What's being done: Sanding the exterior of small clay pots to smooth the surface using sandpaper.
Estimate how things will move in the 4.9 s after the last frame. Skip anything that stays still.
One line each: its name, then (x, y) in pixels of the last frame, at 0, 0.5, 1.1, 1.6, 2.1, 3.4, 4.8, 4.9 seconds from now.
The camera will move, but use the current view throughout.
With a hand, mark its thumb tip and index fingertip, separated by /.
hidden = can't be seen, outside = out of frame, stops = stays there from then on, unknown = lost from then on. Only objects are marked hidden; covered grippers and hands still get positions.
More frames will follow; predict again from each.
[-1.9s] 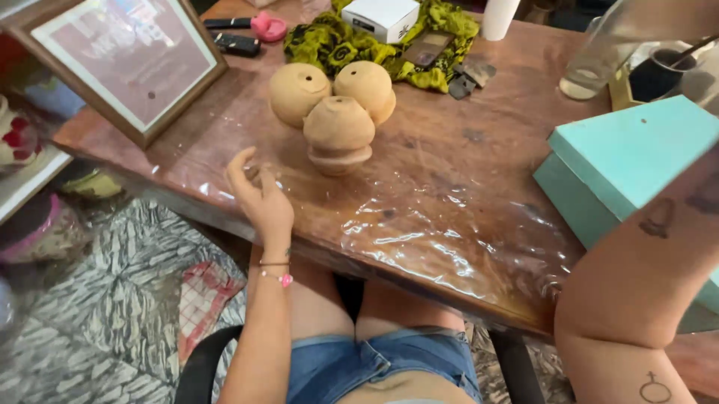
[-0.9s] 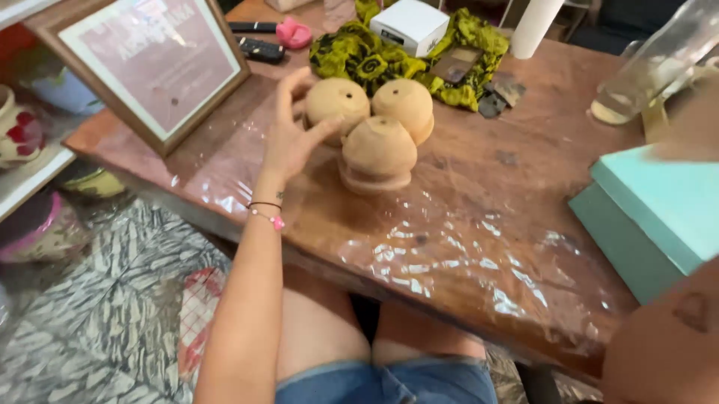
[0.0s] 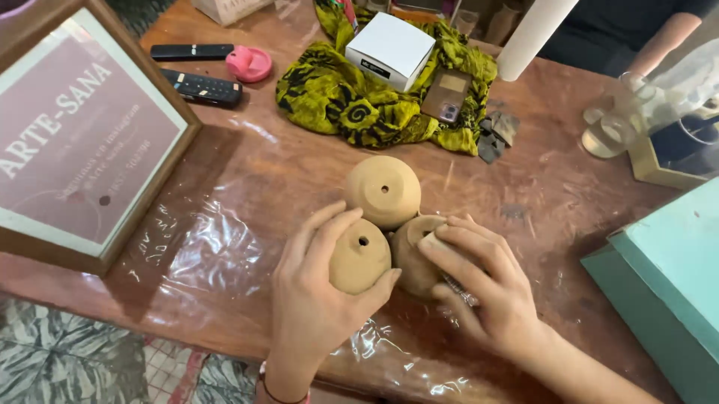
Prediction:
beige piece of sandpaper: (452, 269) (450, 262) (438, 213) (429, 224) (437, 229) (448, 251) (466, 232) (482, 252)
left hand: (393, 272)/(358, 215) (391, 263)/(361, 217) (385, 263)/(359, 217) (384, 263)/(356, 216) (385, 263)/(355, 219) (388, 269)/(358, 218) (393, 272)/(371, 218) (397, 272)/(372, 218)
right hand: (439, 287)/(430, 246) (433, 315)/(429, 298) (423, 277)/(400, 259) (429, 308)/(406, 295) (418, 306)/(419, 295) (433, 311)/(419, 302) (453, 306)/(438, 275) (481, 317)/(466, 293)

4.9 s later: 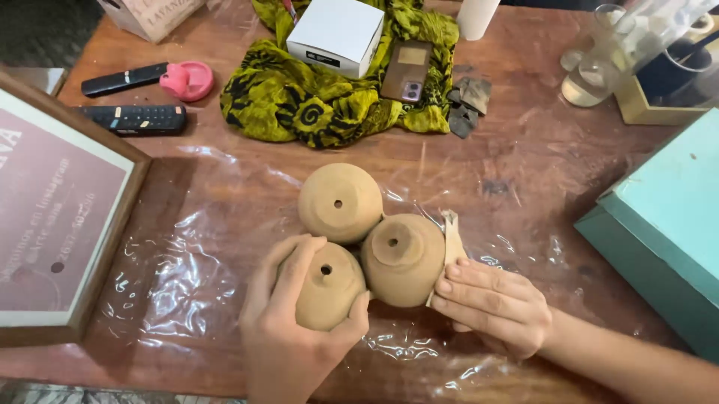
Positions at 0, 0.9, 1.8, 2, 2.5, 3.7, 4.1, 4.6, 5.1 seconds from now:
beige piece of sandpaper: (451, 252) (443, 232) (410, 223) (413, 221) (430, 231) (438, 222) (442, 226) (421, 208) (434, 222)
left hand: (359, 293)/(319, 242) (359, 286)/(322, 239) (361, 280)/(328, 230) stops
right hand: (458, 326)/(439, 300) (474, 279)/(442, 251) (450, 237)/(408, 216) (452, 244)/(414, 218) (463, 265)/(434, 233) (436, 288)/(411, 255) (427, 306)/(401, 279) (399, 274)/(367, 250) (448, 280)/(407, 254)

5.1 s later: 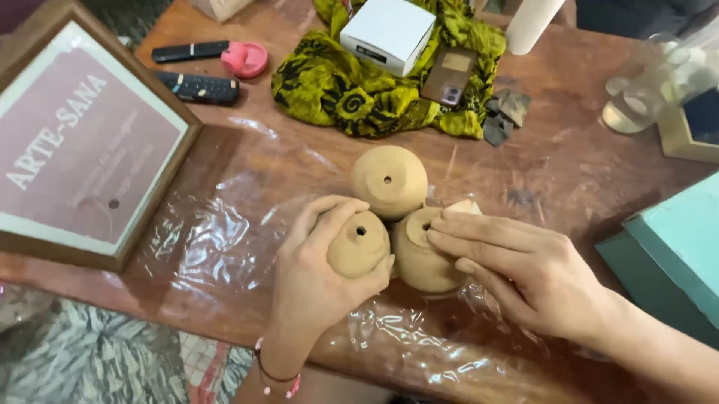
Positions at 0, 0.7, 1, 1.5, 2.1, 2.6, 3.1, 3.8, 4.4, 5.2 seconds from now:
three joined clay pots: (392, 224) (391, 223) (390, 226) (386, 226) (383, 229) (378, 225) (377, 225) (394, 219) (409, 234) (409, 237)
beige piece of sandpaper: (462, 211) (442, 207) (448, 212) (458, 221) (457, 223) (452, 231) (466, 230) (478, 233) (522, 241) (460, 250)
left hand: (383, 258)/(364, 209) (384, 260)/(362, 209) (384, 259)/(362, 209) (380, 261)/(360, 210) (378, 263)/(358, 212) (375, 263)/(353, 210) (377, 260)/(355, 209) (384, 253)/(368, 200) (382, 266)/(383, 203) (387, 258)/(368, 197)
right hand: (467, 266)/(432, 236) (460, 249)/(425, 226) (422, 245)/(395, 225) (453, 289)/(427, 252) (397, 277)/(377, 248) (416, 281)/(386, 246) (414, 261)/(385, 233) (459, 297)/(441, 268) (576, 277)/(545, 225) (486, 280)/(458, 250)

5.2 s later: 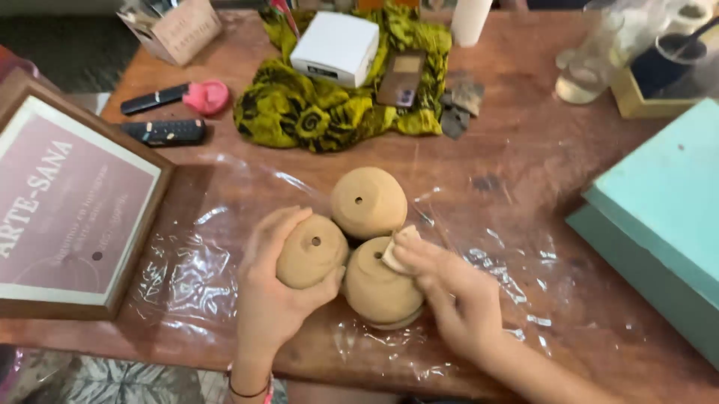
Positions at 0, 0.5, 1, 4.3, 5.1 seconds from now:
beige piece of sandpaper: (400, 249) (408, 248) (414, 250) (534, 278) (436, 256)
left hand: (339, 267)/(308, 214) (340, 269)/(307, 215) (344, 269)/(306, 219) (232, 341)/(239, 319) (408, 345)/(339, 310)
right hand: (426, 274)/(400, 250) (430, 278)/(403, 262) (441, 275)/(416, 255) (602, 250)/(574, 249) (466, 297)/(439, 261)

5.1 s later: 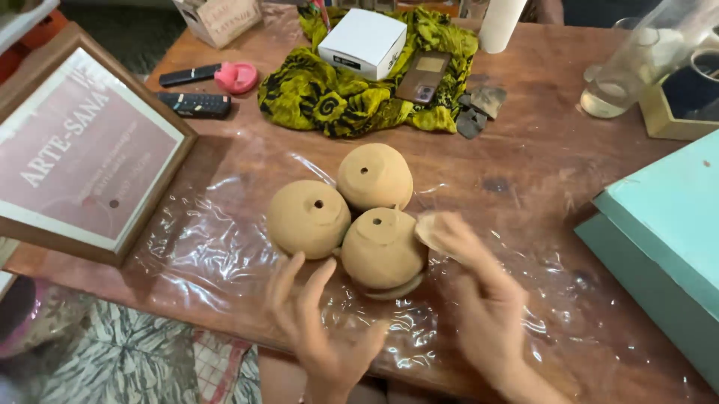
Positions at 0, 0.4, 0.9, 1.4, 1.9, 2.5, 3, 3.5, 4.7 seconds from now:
beige piece of sandpaper: (431, 231) (412, 247) (397, 281) (419, 261) (442, 231) (464, 271) (481, 318) (445, 323) (454, 325)
left hand: (391, 311)/(328, 268) (389, 267)/(359, 212) (351, 259)/(359, 219) (357, 255)/(360, 219) (372, 244)/(364, 213) (347, 242)/(348, 215) (289, 238)/(320, 197) (418, 333)/(415, 315) (383, 339)/(372, 312)
right hand: (457, 277)/(433, 235) (427, 285)/(411, 247) (420, 327)/(388, 292) (444, 297)/(424, 261) (450, 245)/(441, 207) (484, 278)/(456, 283) (512, 311)/(485, 302) (515, 305)/(491, 271) (472, 323)/(458, 310)

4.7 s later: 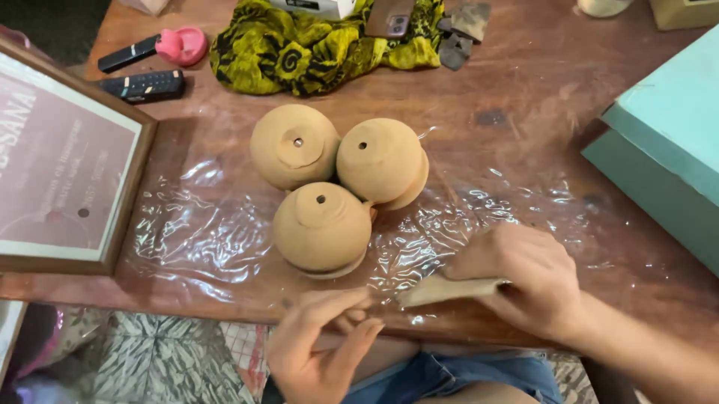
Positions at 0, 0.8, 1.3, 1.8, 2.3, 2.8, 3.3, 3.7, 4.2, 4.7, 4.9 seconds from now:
three joined clay pots: (333, 183) (309, 186) (304, 192) (302, 197) (306, 198) (300, 200) (326, 193) (333, 186) (325, 183) (324, 184) (338, 181)
beige piece of sandpaper: (452, 291) (271, 292) (286, 288) (327, 280) (343, 283) (310, 293) (483, 244) (338, 300) (375, 268) (472, 220) (439, 234)
left hand: (377, 318)/(361, 291) (308, 257)/(274, 206) (330, 277)/(268, 215) (336, 292)/(265, 218) (343, 293)/(267, 218) (330, 288)/(264, 221) (348, 277)/(281, 209) (352, 286)/(289, 198) (352, 285)/(279, 192) (365, 263)/(279, 202) (406, 242)/(305, 212)
right hand: (470, 288)/(455, 273) (285, 284)/(287, 279) (303, 282)/(301, 275) (330, 281)/(345, 266) (339, 294)/(355, 273) (324, 271)/(322, 281) (446, 251)/(479, 232) (349, 299)/(349, 278) (397, 269)/(372, 243) (444, 224)/(474, 216) (427, 226)/(424, 214)

